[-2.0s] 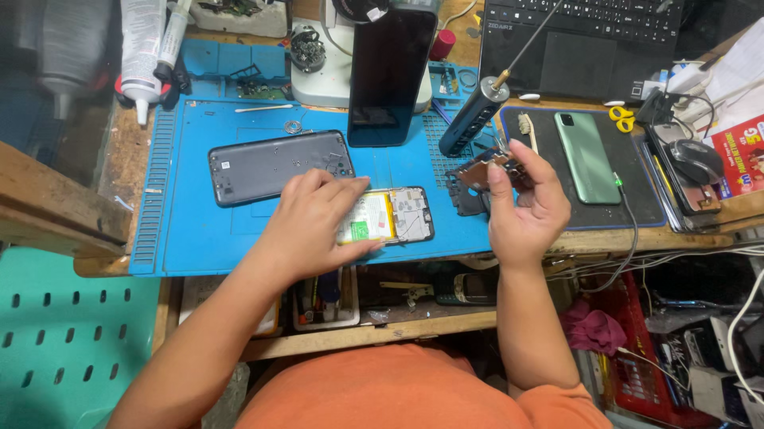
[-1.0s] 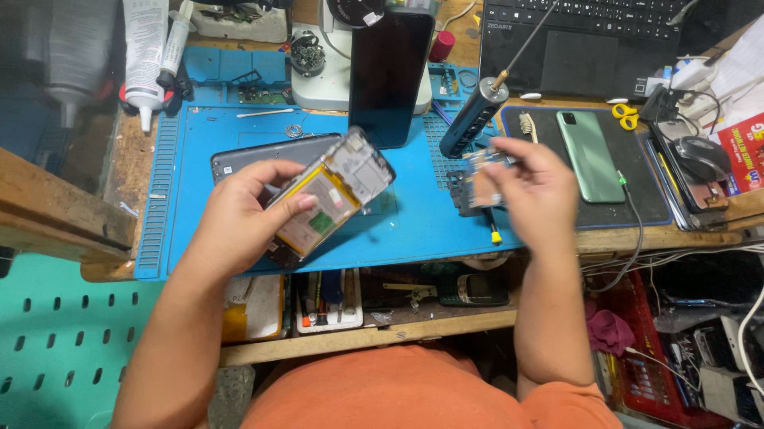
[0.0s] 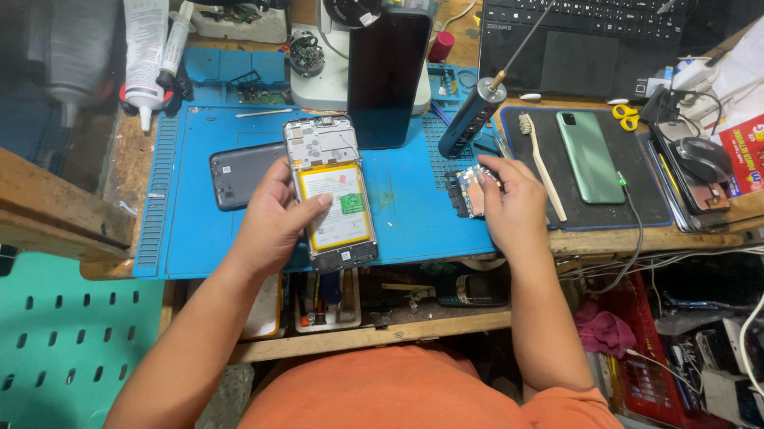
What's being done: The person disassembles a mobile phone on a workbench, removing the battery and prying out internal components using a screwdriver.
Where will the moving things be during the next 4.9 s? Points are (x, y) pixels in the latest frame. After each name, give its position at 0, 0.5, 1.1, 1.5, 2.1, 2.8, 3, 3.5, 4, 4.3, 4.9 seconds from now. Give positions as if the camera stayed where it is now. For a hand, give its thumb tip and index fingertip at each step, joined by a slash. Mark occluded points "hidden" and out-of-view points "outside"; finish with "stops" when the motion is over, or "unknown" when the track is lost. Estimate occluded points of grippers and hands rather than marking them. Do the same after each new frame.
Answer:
opened phone chassis with screen: (331, 194) (339, 200) (347, 206) (345, 216) (343, 214) (341, 204) (337, 209) (336, 208) (333, 213) (334, 220) (325, 214)
yellow-edged phone battery: (334, 207) (344, 215) (352, 220) (355, 230) (355, 227) (356, 218) (352, 223) (354, 220) (352, 223) (353, 229) (345, 222)
phone motherboard with copper shield: (475, 191) (451, 194) (460, 194) stops
left hand: (328, 197)/(320, 157) (336, 207)/(330, 167) (344, 223)/(334, 166) (350, 233)/(359, 203) (348, 231)/(354, 183) (362, 242)/(368, 206) (361, 243)/(363, 198) (355, 237)/(355, 200) (352, 244)/(341, 164) (351, 256)/(359, 173) (349, 249)/(347, 175)
right hand: (483, 173)/(481, 156) (454, 179)/(459, 157) (375, 193)/(376, 178) (374, 193)/(374, 188) (393, 182)/(390, 171) (368, 198)/(369, 188) (367, 194)/(370, 186) (380, 191)/(373, 181) (377, 201)/(375, 193) (379, 202)/(377, 194) (378, 208)/(377, 195)

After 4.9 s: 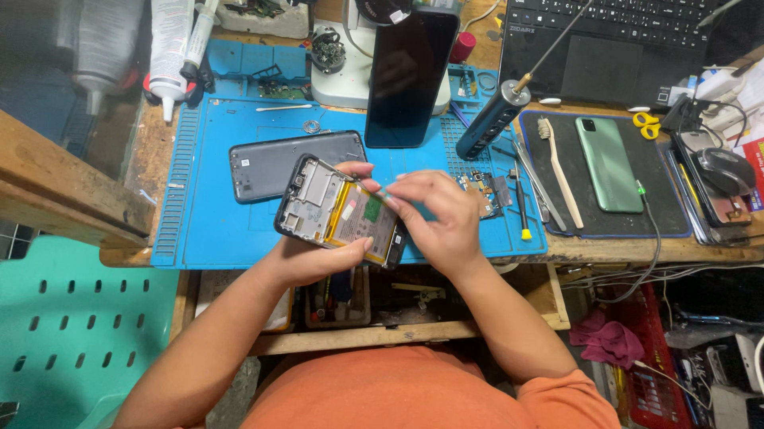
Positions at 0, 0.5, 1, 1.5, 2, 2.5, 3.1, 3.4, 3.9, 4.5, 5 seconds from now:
left hand: (364, 246)/(365, 172) (368, 246)/(364, 168) (368, 248)/(365, 169) (366, 242)/(361, 163) stops
right hand: (393, 206)/(393, 193) (394, 224)/(382, 212) (393, 222)/(382, 212) (391, 223)/(378, 207) (386, 219)/(380, 203) (389, 224)/(381, 206) (394, 228)/(382, 207) (391, 228)/(381, 205) (394, 219)/(385, 208) (395, 222)/(379, 207) (383, 221)/(383, 207)

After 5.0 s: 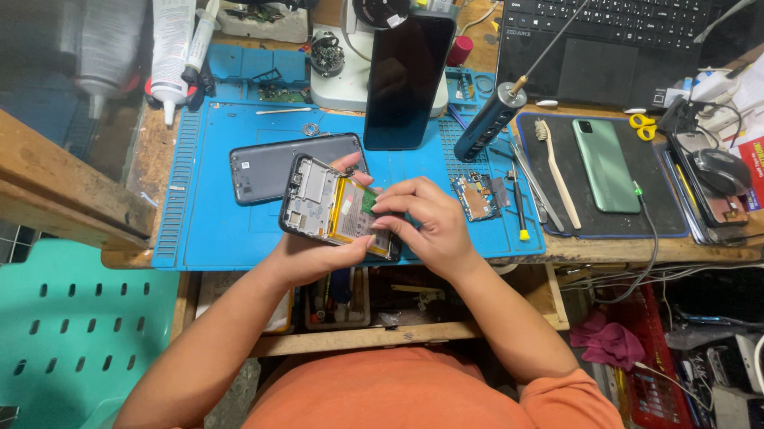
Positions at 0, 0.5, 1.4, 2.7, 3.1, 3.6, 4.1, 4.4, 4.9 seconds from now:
opened phone chassis with screen: (341, 209) (342, 211) (343, 212) (360, 247) (405, 228) (366, 216) (359, 233) (358, 243) (362, 254)
yellow-edged phone battery: (358, 216) (358, 218) (359, 220) (369, 245) (370, 228) (371, 206) (361, 221) (362, 229) (368, 232)
left hand: (368, 244)/(355, 161) (369, 247)/(357, 162) (369, 250)/(361, 166) (393, 257)/(374, 226) (354, 248)/(375, 179) (352, 227)/(381, 201) (360, 248)/(382, 210) (357, 252)/(377, 214) (358, 229)/(380, 232)
right hand: (381, 222)/(380, 208) (376, 214)/(380, 207) (375, 215)/(380, 211) (405, 234)/(390, 249) (431, 231)/(419, 237) (362, 255)/(374, 252) (353, 280)/(368, 276) (367, 265)/(375, 274) (372, 243)/(382, 267)

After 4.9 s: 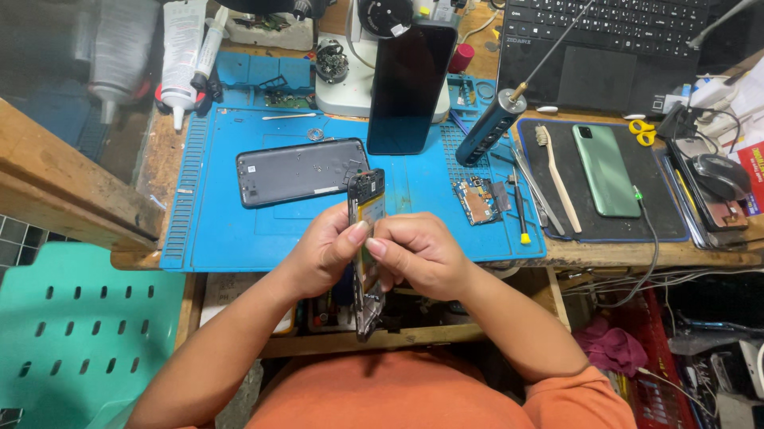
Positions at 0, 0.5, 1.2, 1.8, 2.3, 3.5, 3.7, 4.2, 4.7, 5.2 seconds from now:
opened phone chassis with screen: (365, 254) (366, 260) (371, 250) (374, 260) (372, 265) (363, 245) (356, 236) (355, 240) (352, 241) (343, 228)
yellow-edged phone battery: (371, 232) (373, 237) (381, 230) (386, 236) hidden (404, 225) (405, 204) (408, 211) (398, 230) (459, 211)
left hand: (361, 229)/(383, 233) (364, 228)/(385, 237) (365, 250)/(390, 219) (379, 235)/(396, 230) (390, 243)/(373, 245) (343, 215)/(376, 203) (336, 207)/(370, 204) (347, 215)/(376, 215) (339, 194)/(376, 200) (326, 184)/(374, 192)
right hand: (374, 243)/(385, 267) (379, 247)/(389, 270) (362, 268)/(381, 264) (362, 297)/(398, 266) (368, 289)/(381, 278) (436, 220)/(434, 242) (411, 209)/(412, 208) (413, 218)/(421, 159) (409, 213)/(403, 193) (466, 208)/(480, 191)

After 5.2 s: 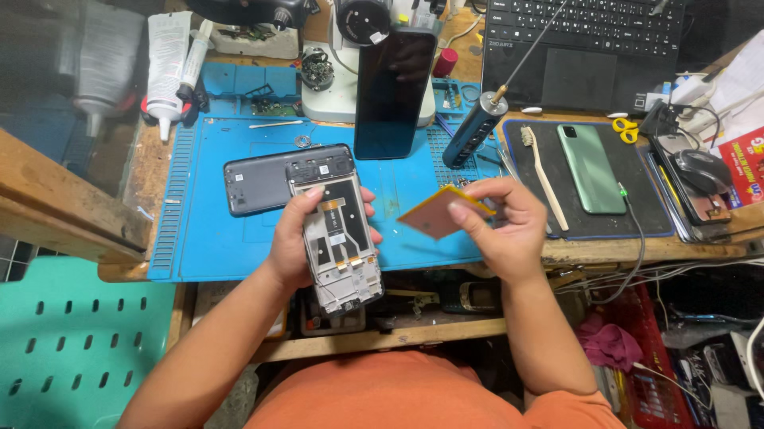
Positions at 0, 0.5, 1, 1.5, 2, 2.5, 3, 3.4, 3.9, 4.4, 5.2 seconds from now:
opened phone chassis with screen: (334, 232) (336, 233) (338, 233) (339, 233) (339, 234) (343, 236) (344, 238) (341, 236) (347, 238) (349, 243) (351, 246)
yellow-edged phone battery: (445, 212) (522, 183) (499, 180) (490, 181) stops
black screwdriver with yellow cap: (506, 209) (506, 209) (506, 209) (514, 214) (530, 191) (502, 194) stops
left hand: (316, 189)/(365, 195) (315, 188)/(366, 195) (321, 190)/(371, 193) (319, 188)/(374, 188) (319, 188)/(374, 187) (274, 180)/(376, 187) (290, 174)/(374, 189) (285, 171)/(377, 183) (289, 194)/(375, 183) (300, 199)/(376, 187) (309, 215)/(365, 193)
right hand: (456, 209)/(468, 191) (536, 194)/(537, 187) (519, 203)/(502, 186) (512, 222)/(522, 205) (538, 211)/(543, 200) (486, 208)/(487, 192) (379, 189)/(373, 179) (393, 201)/(391, 193) (346, 246)/(351, 225) (324, 232)/(337, 243) (340, 229)/(347, 249)

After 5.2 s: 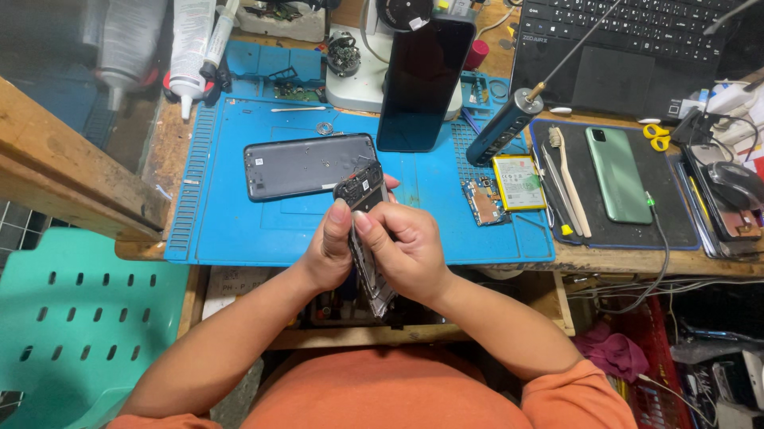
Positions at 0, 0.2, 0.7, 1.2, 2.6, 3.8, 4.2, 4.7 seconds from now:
opened phone chassis with screen: (371, 241) (371, 241) (367, 259) (386, 313) (382, 337) (408, 196) (392, 213) (373, 207)
left hand: (333, 207)/(388, 186) (333, 209)/(387, 187) (331, 190)/(401, 209) (359, 240)/(420, 263) (377, 266)/(417, 270) (394, 202)/(381, 136) (405, 212)/(372, 146) (359, 176)/(402, 202)
right hand: (362, 223)/(367, 243) (363, 221)/(364, 242) (415, 192)/(403, 177) (399, 281)/(386, 272) (432, 349)/(409, 326) (431, 176)/(429, 169) (408, 198)/(409, 185) (407, 223)/(381, 202)

